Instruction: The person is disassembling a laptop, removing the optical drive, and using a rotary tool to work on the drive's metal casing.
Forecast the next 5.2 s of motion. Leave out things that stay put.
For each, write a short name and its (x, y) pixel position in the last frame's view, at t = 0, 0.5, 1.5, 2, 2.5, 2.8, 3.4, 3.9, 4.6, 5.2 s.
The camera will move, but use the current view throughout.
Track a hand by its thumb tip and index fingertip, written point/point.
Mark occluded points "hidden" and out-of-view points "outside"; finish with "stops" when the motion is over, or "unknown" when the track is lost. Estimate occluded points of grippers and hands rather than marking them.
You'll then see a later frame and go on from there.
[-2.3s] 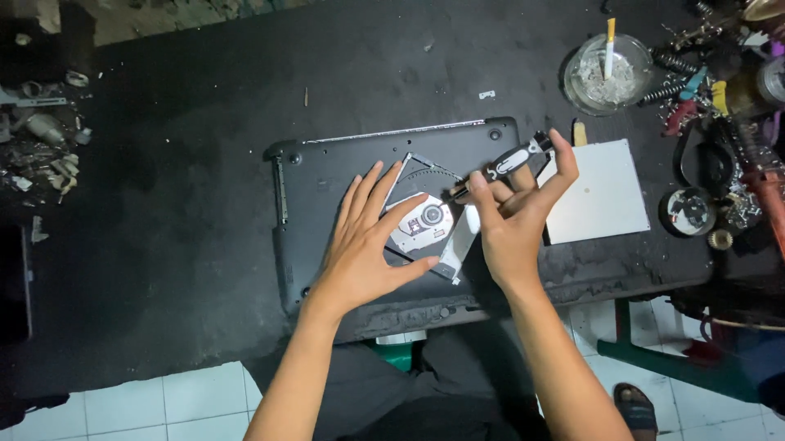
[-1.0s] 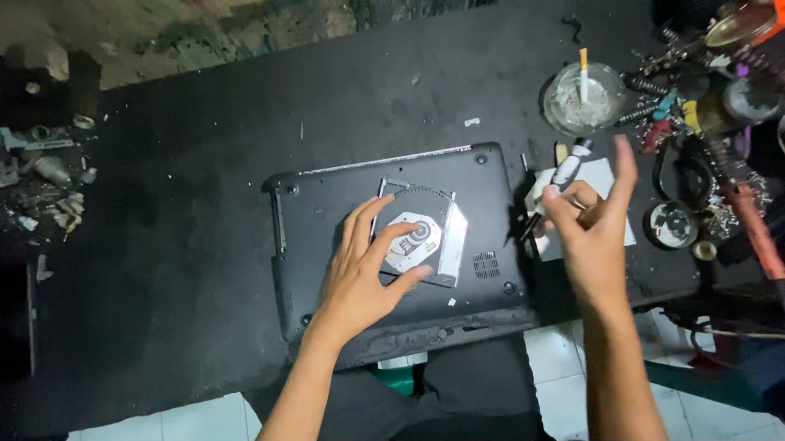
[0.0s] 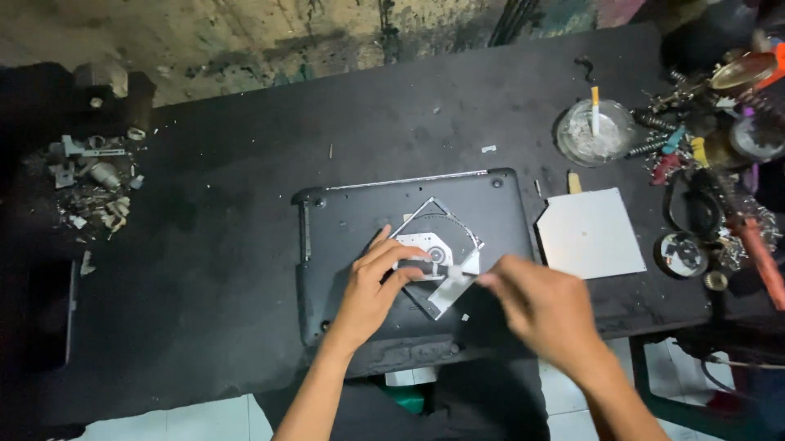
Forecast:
black and white screwdriver: (423, 267) (421, 256) (426, 254) (426, 254) (423, 257) (415, 260) (450, 203) (442, 205) stops
thin metal screwdriver bit: (537, 187) (536, 184) (535, 180) (475, 256) hidden hidden hidden hidden hidden hidden
left hand: (411, 265)/(420, 259) (407, 258)/(417, 250) (411, 256)/(419, 251) (410, 257)/(419, 250) (415, 265)/(421, 254) (422, 278)/(413, 246) (418, 266)/(406, 222) (418, 265)/(407, 227) (420, 266)/(408, 247) (421, 279)/(418, 262)
right hand: (490, 279)/(508, 286) (453, 156)/(455, 151) (536, 192)/(549, 187) (488, 264)/(478, 252) (482, 268)/(468, 249) (453, 267)/(449, 253) (425, 229)/(432, 213) (420, 234)/(428, 223) (423, 232)/(428, 218) (422, 234)/(428, 227)

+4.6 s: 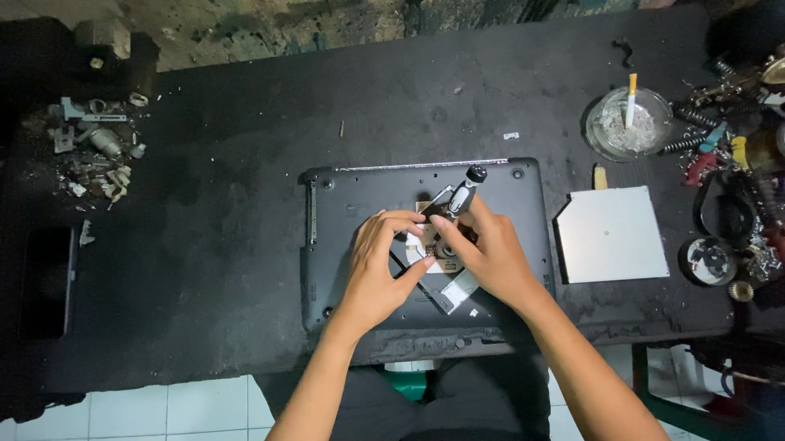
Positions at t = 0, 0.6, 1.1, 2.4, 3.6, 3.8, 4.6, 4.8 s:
black and white screwdriver: (461, 197) (461, 199) (470, 203) (463, 211) (464, 213) stops
left hand: (431, 259)/(420, 239) (431, 274)/(429, 255) (429, 271)/(426, 263) stops
right hand: (436, 223)/(442, 209) (435, 225)/(441, 218) (442, 225)/(453, 222) (440, 232)/(451, 227) (438, 235)/(449, 230) (436, 237)/(448, 232) (438, 237)/(449, 235) (442, 238)/(454, 236)

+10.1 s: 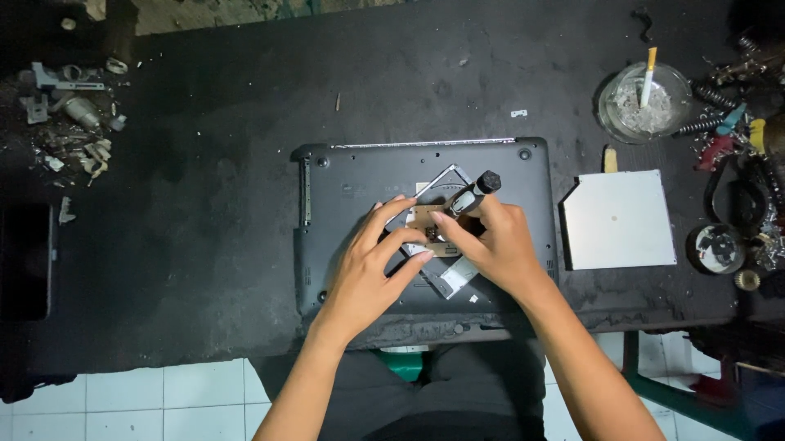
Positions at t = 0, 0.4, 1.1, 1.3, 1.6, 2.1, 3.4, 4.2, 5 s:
black and white screwdriver: (467, 200) (474, 197) (463, 204) (467, 202) (465, 202) (525, 166) (550, 189) (524, 432) hidden
thin metal screwdriver bit: hidden hidden hidden hidden hidden (457, 191) (474, 180) (500, 362) (385, 398)
left hand: (429, 256)/(424, 246) (429, 257)/(425, 247) (428, 256)/(423, 246) (429, 256)/(424, 246) (429, 256)/(423, 246) (426, 255)/(421, 246) (428, 258)/(428, 232) (423, 330)/(434, 311) (371, 381)/(392, 389)
right hand: (444, 219)/(457, 217) (446, 217)/(459, 214) (440, 223)/(455, 219) (444, 221)/(456, 218) (442, 220)/(457, 218) (487, 174)/(496, 175) (501, 174)/(506, 170) (499, 411)/(514, 395) unknown

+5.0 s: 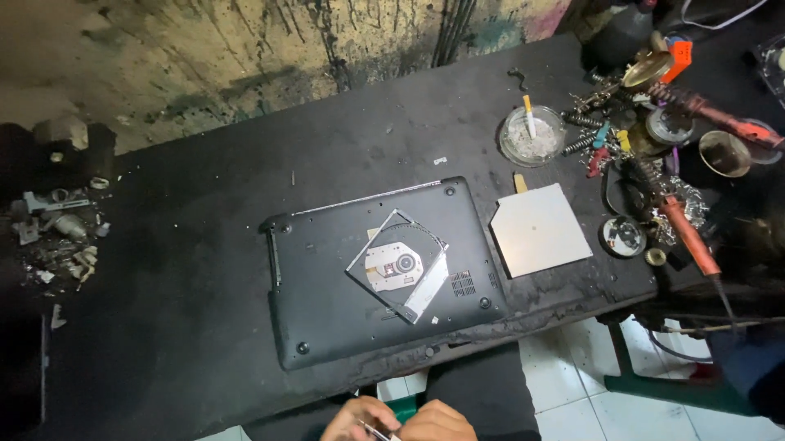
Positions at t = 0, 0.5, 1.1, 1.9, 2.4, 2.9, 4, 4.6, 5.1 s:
black and white screwdriver: hidden hidden (449, 414) (536, 257) (502, 348) (524, 348) (498, 364) (490, 266) (467, 248)
thin metal screwdriver bit: hidden hidden hidden hidden hidden hidden (420, 365) (431, 285) (427, 263)
thin metal screwdriver bit: (374, 431) (307, 414) (388, 353) (501, 267) hidden hidden hidden hidden hidden
left hand: (357, 416)/(381, 423) (307, 427)/(321, 413) (407, 425)/(408, 398) (355, 280)/(369, 272) (451, 367)/(449, 343) (436, 361)/(445, 342) (421, 361)/(422, 363) (385, 312)/(378, 275) (424, 307)/(393, 252)

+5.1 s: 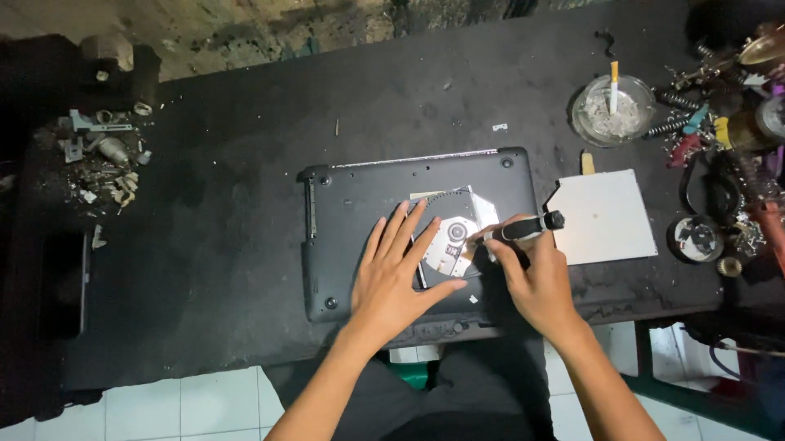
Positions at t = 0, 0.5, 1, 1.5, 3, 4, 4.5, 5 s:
black and white screwdriver: (520, 229) (514, 226) (479, 237) (480, 245) (485, 238) stops
left hand: (466, 284)/(440, 222) (464, 284)/(439, 221) (463, 286)/(439, 221) (459, 286)/(438, 221) (437, 316)/(453, 265) (433, 315)/(454, 255) (434, 317)/(453, 263) (437, 319)/(451, 271)
right hand: (493, 243)/(505, 230) (487, 241)/(499, 227) (466, 260)/(476, 243) (463, 258)/(473, 241) (509, 236)/(484, 216) stops

